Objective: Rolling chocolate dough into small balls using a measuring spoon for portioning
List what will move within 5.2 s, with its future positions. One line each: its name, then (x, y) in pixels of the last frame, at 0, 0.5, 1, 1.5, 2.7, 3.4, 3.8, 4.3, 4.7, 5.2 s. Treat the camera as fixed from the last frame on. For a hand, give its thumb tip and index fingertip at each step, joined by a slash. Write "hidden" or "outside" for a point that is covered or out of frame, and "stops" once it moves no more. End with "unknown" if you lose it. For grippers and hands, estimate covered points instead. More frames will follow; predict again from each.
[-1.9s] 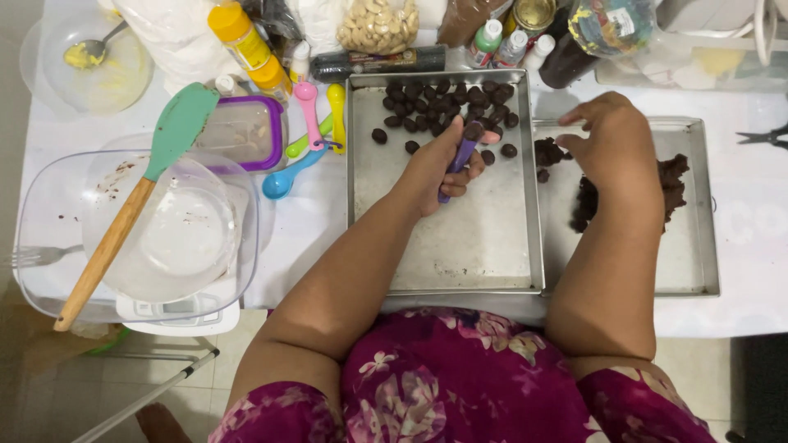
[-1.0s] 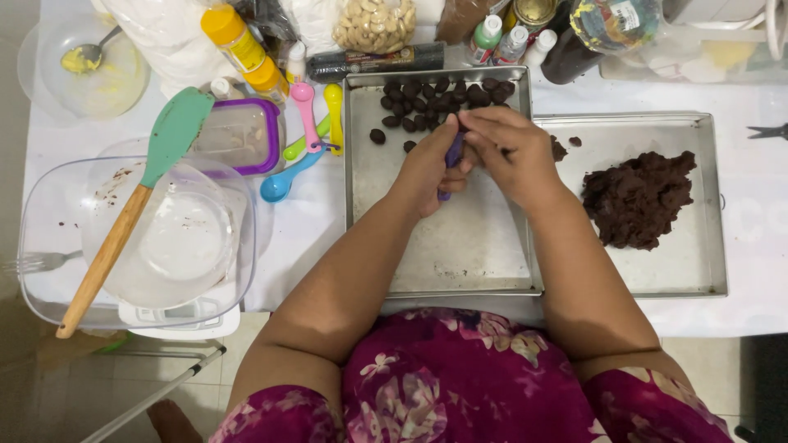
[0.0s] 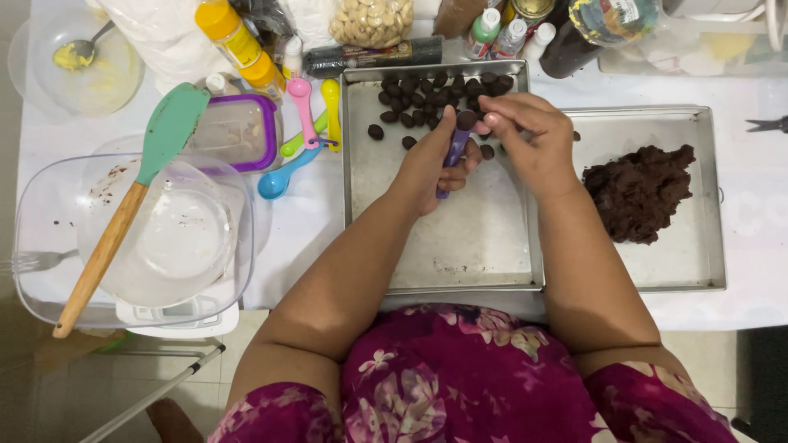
purple measuring spoon: (457, 146) (459, 149) (461, 156) (461, 162) (438, 137) (446, 137) (447, 137) (445, 136) (446, 139) (459, 150)
small chocolate dough ball: (467, 119) (469, 123) (474, 129) (477, 137) hidden hidden hidden hidden hidden hidden
small chocolate dough ball: hidden hidden hidden hidden hidden hidden hidden hidden (592, 134) (481, 133)
left hand: (448, 113)/(484, 133) (449, 106)/(487, 129) (451, 106)/(493, 139) (462, 112)/(494, 142) (428, 102)/(460, 124) (442, 105)/(469, 127) (444, 107)/(469, 125) (443, 107)/(467, 125) (443, 109)/(467, 127) (458, 118)/(478, 139)
right hand: (482, 114)/(479, 101) (475, 123)/(479, 100) (460, 141)/(470, 112) (467, 146)/(472, 128) (504, 106)/(495, 86) (547, 165)/(556, 133) (550, 173)/(558, 134) (558, 152)/(559, 141) (576, 137)/(575, 130) (489, 147)/(478, 123)

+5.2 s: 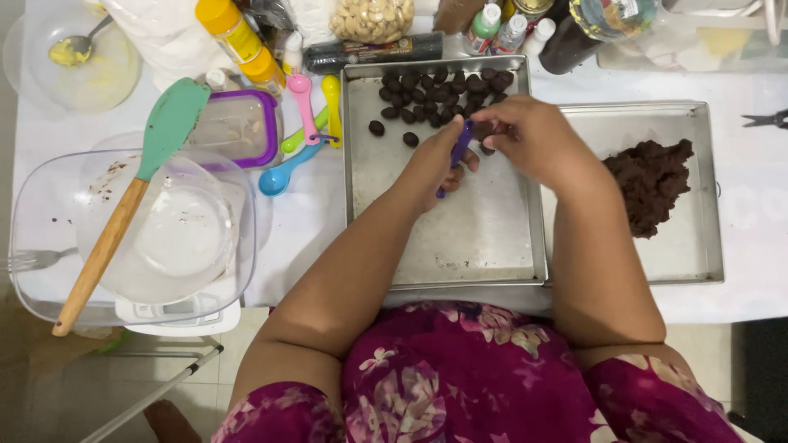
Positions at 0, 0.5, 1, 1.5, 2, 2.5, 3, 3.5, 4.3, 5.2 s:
purple measuring spoon: (461, 146) (460, 151) (461, 152) (462, 152) (461, 156) (438, 136) (451, 139) (453, 146) (456, 144) (462, 156)
small chocolate dough ball: (483, 129) (471, 130) (474, 126) (473, 128) (471, 133) (441, 110) (457, 117) (459, 121) (466, 121) (475, 135)
left hand: (459, 114)/(479, 136) (465, 121)/(477, 139) (466, 111)/(487, 138) (457, 109)/(490, 133) (458, 105)/(498, 147) (426, 98)/(462, 112) (439, 99)/(477, 123) (450, 106)/(477, 135) (462, 109)/(486, 130) (466, 115)/(487, 144)
right hand: (490, 143)/(479, 119) (470, 131)/(473, 133) (472, 127)/(474, 116) (482, 115)/(481, 117) (460, 139)/(465, 127) (502, 132)/(497, 127) (498, 120)/(498, 118) (466, 126)/(465, 128) (550, 141)/(551, 136) (476, 136)/(473, 132)

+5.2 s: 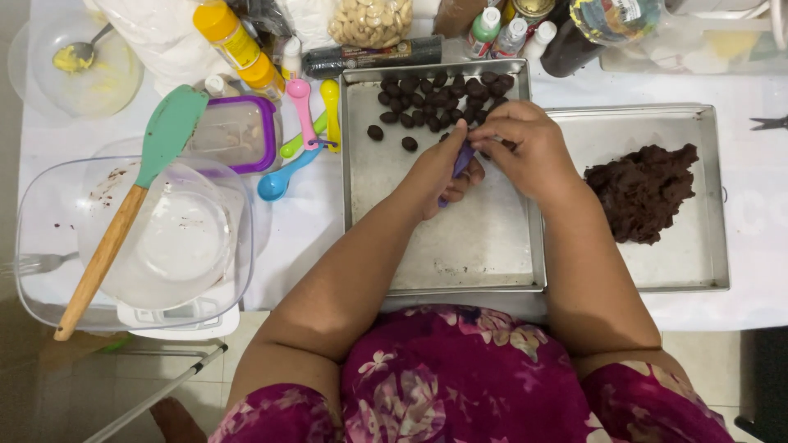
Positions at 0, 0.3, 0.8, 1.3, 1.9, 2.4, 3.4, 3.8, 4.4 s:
left hand: (464, 119)/(487, 148) (463, 114)/(486, 142) (463, 115)/(488, 141) (469, 122)/(490, 136) (463, 115)/(498, 142) (460, 112)/(494, 151) (467, 118)/(486, 164) (451, 113)/(484, 140) (453, 110)/(486, 136)
right hand: (475, 140)/(471, 136) (474, 139)/(471, 135) (469, 137)/(467, 130) (473, 130)/(479, 125) (471, 135)/(477, 126) (472, 146)/(480, 118) (476, 149)/(468, 125) (510, 110)/(504, 88) (545, 174)/(558, 126)

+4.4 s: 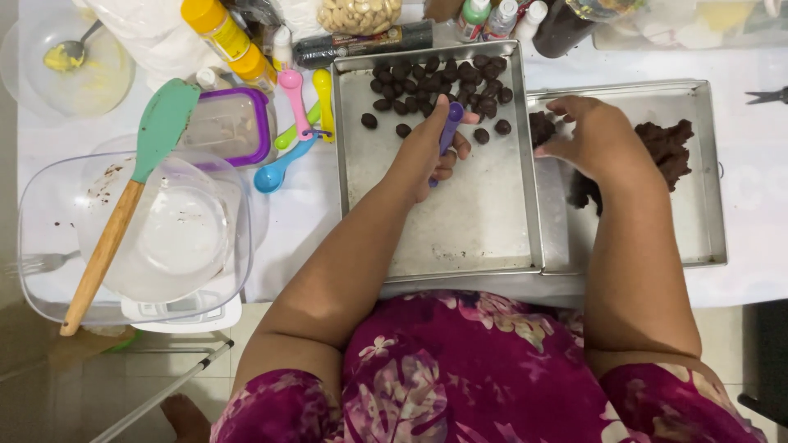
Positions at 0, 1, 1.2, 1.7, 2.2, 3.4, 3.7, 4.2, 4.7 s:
purple measuring spoon: (447, 134) (447, 135) (448, 135) (452, 140) (456, 147) (456, 148) (457, 142) stops
small chocolate dough ball: hidden (556, 126) (588, 116) (472, 119) (468, 125) (468, 123) (469, 118) stops
left hand: (443, 94)/(478, 119) (442, 96)/(476, 121) (444, 96)/(477, 121) (447, 100)/(477, 125) (457, 113)/(475, 128) (465, 110)/(480, 126) (457, 101)/(485, 131) (461, 112)/(476, 124) (466, 109)/(484, 118)
right hand: (540, 156)/(551, 107) (556, 129)/(548, 122) (567, 119)/(565, 111) (474, 138)/(472, 108) (469, 123)/(459, 121) (471, 116)/(469, 113) (558, 82)/(545, 91) (476, 129)/(482, 95) (491, 97)/(479, 95)

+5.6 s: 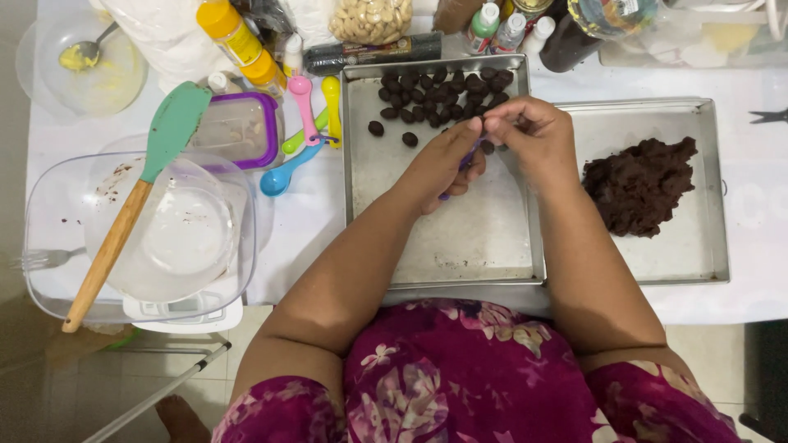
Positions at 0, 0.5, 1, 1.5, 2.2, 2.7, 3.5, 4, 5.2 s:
purple measuring spoon: (467, 158) (466, 155) (465, 150) (466, 149) (454, 140) (453, 140) (455, 143) (457, 145) (461, 151)
small chocolate dough ball: hidden hidden hidden hidden hidden (546, 132) (578, 125) (575, 116) (475, 128)
left hand: (478, 118)/(494, 129) (465, 108)/(500, 132) (464, 108)/(494, 141) (464, 109)/(495, 141) (449, 105)/(480, 131) (449, 105)/(480, 129) (455, 108)/(481, 133) (456, 109)/(484, 135) (468, 115)/(486, 140)
right hand: (483, 120)/(489, 115) (471, 134)/(476, 121) (481, 123)/(473, 116) (510, 107)/(494, 97) (540, 155)/(538, 126) (553, 139)/(547, 130) (564, 138)/(568, 124) (556, 119)/(553, 113) (486, 130)/(485, 119)

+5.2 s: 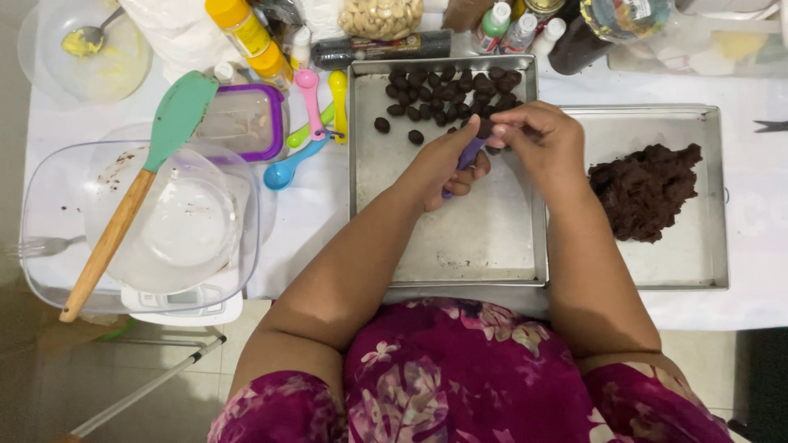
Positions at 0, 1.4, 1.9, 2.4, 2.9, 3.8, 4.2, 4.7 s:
right hand: (494, 131)/(494, 120) (493, 125)/(494, 123) (570, 123)/(568, 118) (488, 128)/(492, 118) (478, 133)/(477, 123) (487, 129)/(493, 109) (490, 123)/(488, 116) (492, 122)/(500, 110)

